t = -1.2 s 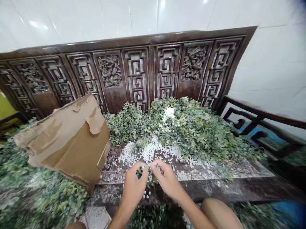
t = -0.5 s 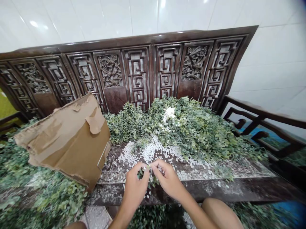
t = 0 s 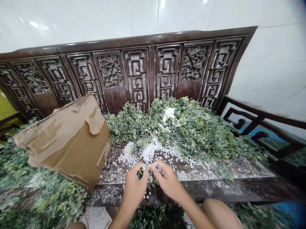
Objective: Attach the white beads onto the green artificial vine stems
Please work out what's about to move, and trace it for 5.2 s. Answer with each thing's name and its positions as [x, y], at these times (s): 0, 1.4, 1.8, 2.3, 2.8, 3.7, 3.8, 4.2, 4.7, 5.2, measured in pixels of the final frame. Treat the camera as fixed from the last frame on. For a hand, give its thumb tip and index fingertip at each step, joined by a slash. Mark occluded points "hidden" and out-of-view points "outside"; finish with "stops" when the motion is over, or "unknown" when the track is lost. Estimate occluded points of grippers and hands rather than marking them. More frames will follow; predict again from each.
green artificial vine sprig: [145, 175] [145, 175] [145, 175] [145, 175] [140, 168] [148, 176] [147, 177] [149, 179] [144, 171] [142, 170]
left hand: [148, 167]/[149, 173] [148, 168]/[149, 173] [148, 168]/[149, 174] [148, 167]/[149, 175] [146, 162]/[147, 167] [155, 176]/[148, 173] [155, 176]/[152, 173] [156, 180]/[156, 178] [151, 168]/[150, 172] [149, 166]/[149, 170]
right hand: [152, 166]/[151, 173] [152, 165]/[151, 173] [152, 166]/[151, 173] [152, 168]/[150, 175] [157, 160]/[155, 161] [154, 160]/[152, 163] [153, 161]/[153, 165] [156, 161]/[156, 167] [156, 160]/[153, 162] [153, 164]/[150, 164]

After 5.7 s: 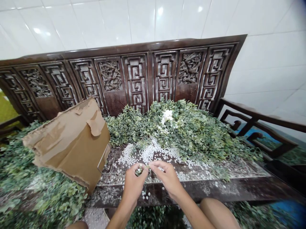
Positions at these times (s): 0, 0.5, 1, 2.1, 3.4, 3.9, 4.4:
green artificial vine sprig: [141, 171] [141, 171] [141, 171] [140, 171] [141, 171] [153, 192] hidden
left hand: [148, 167]/[147, 172] [148, 167]/[148, 172] [148, 167]/[148, 171] [148, 167]/[146, 172] [148, 167]/[148, 171] [161, 197]/[161, 198] [148, 164]/[144, 163]
right hand: [151, 165]/[148, 165] [150, 166]/[149, 167] [151, 166]/[149, 167] [150, 168]/[150, 168] [150, 169]/[149, 168] [165, 161]/[167, 165] [163, 165]/[165, 164]

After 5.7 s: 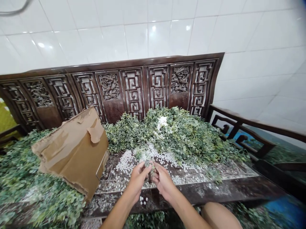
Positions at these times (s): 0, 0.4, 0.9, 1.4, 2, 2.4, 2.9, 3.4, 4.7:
green artificial vine sprig: [150, 165] [158, 179] [156, 194] [150, 192] [151, 190] [157, 197] [162, 204] [161, 203] [157, 190]
left hand: [153, 165]/[154, 164] [163, 190]/[155, 169] [155, 191]/[158, 191] [149, 182]/[151, 183] [152, 180]/[153, 189] [155, 181]/[154, 192] [159, 183]/[157, 194] [159, 184]/[156, 195] [156, 175]/[151, 181]
right hand: [153, 164]/[154, 166] [161, 168]/[158, 172] [158, 175]/[159, 185] [154, 175]/[158, 183] [154, 177]/[153, 180] [158, 180]/[157, 182] [163, 185]/[164, 186] [164, 187]/[164, 189] [161, 175]/[160, 175]

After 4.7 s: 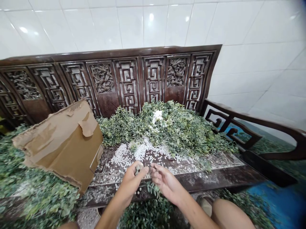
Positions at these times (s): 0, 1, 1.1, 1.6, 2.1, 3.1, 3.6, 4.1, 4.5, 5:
green artificial vine sprig: [150, 181] [148, 174] [147, 174] [146, 175] [146, 175] [149, 179] [147, 176] [143, 175] [147, 177] [145, 179]
left hand: [148, 167]/[143, 172] [154, 173]/[155, 175] [154, 174]/[154, 176] [153, 175]/[154, 175] [154, 172]/[154, 173] [155, 178]/[156, 180] [153, 171]/[152, 175] [150, 169]/[149, 172] [156, 171]/[154, 176] [155, 171]/[152, 179]
right hand: [154, 166]/[153, 166] [156, 169]/[154, 170] [157, 170]/[155, 170] [157, 170]/[156, 170] [156, 171]/[156, 173] [159, 181]/[159, 181] [156, 171]/[155, 174] [159, 169]/[160, 174] [158, 171]/[155, 174] [157, 172]/[156, 174]

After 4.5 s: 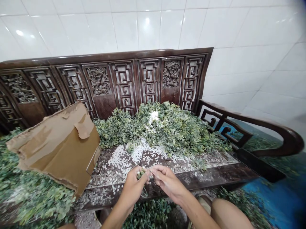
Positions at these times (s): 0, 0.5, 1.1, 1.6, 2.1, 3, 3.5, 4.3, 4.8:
green artificial vine sprig: [130, 148] [130, 148] [130, 148] [130, 148] [130, 148] [130, 148] [131, 147] [147, 168] [153, 175]
left hand: [151, 170]/[149, 176] [150, 170]/[147, 178] [150, 169]/[149, 176] [150, 169]/[150, 174] [149, 169]/[149, 175] [151, 170]/[151, 176] [136, 151]/[133, 147] [147, 171]/[147, 166] [149, 170]/[151, 169]
right hand: [152, 170]/[150, 173] [152, 171]/[151, 174] [151, 169]/[150, 171] [151, 169]/[150, 171] [151, 169]/[149, 171] [152, 166]/[150, 168] [153, 167]/[156, 168] [156, 163]/[156, 171] [157, 165]/[156, 169]

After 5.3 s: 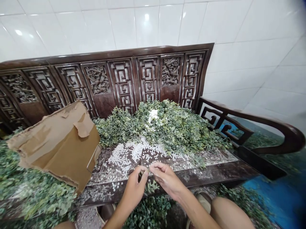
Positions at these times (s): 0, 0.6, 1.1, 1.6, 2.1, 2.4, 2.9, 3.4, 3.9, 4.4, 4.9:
green artificial vine sprig: [150, 183] [148, 187] [149, 184] [149, 184] [150, 183] [150, 183] [152, 181] [152, 181] [140, 170] [144, 169] [145, 173]
left hand: [148, 170]/[150, 175] [147, 170]/[146, 179] [147, 170]/[145, 179] [147, 170]/[146, 179] [147, 172]/[146, 180] [148, 172]/[147, 181] [148, 170]/[146, 180] [142, 163]/[144, 172] [138, 161]/[136, 167] [147, 167]/[147, 171] [148, 169]/[148, 176]
right hand: [151, 169]/[149, 169] [150, 171]/[149, 172] [150, 173]/[150, 174] [151, 174]/[150, 172] [151, 174]/[151, 173] [151, 173]/[151, 172] [151, 171]/[150, 170] [150, 167]/[149, 169] [152, 169]/[151, 171] [156, 161]/[154, 169] [151, 167]/[152, 170]

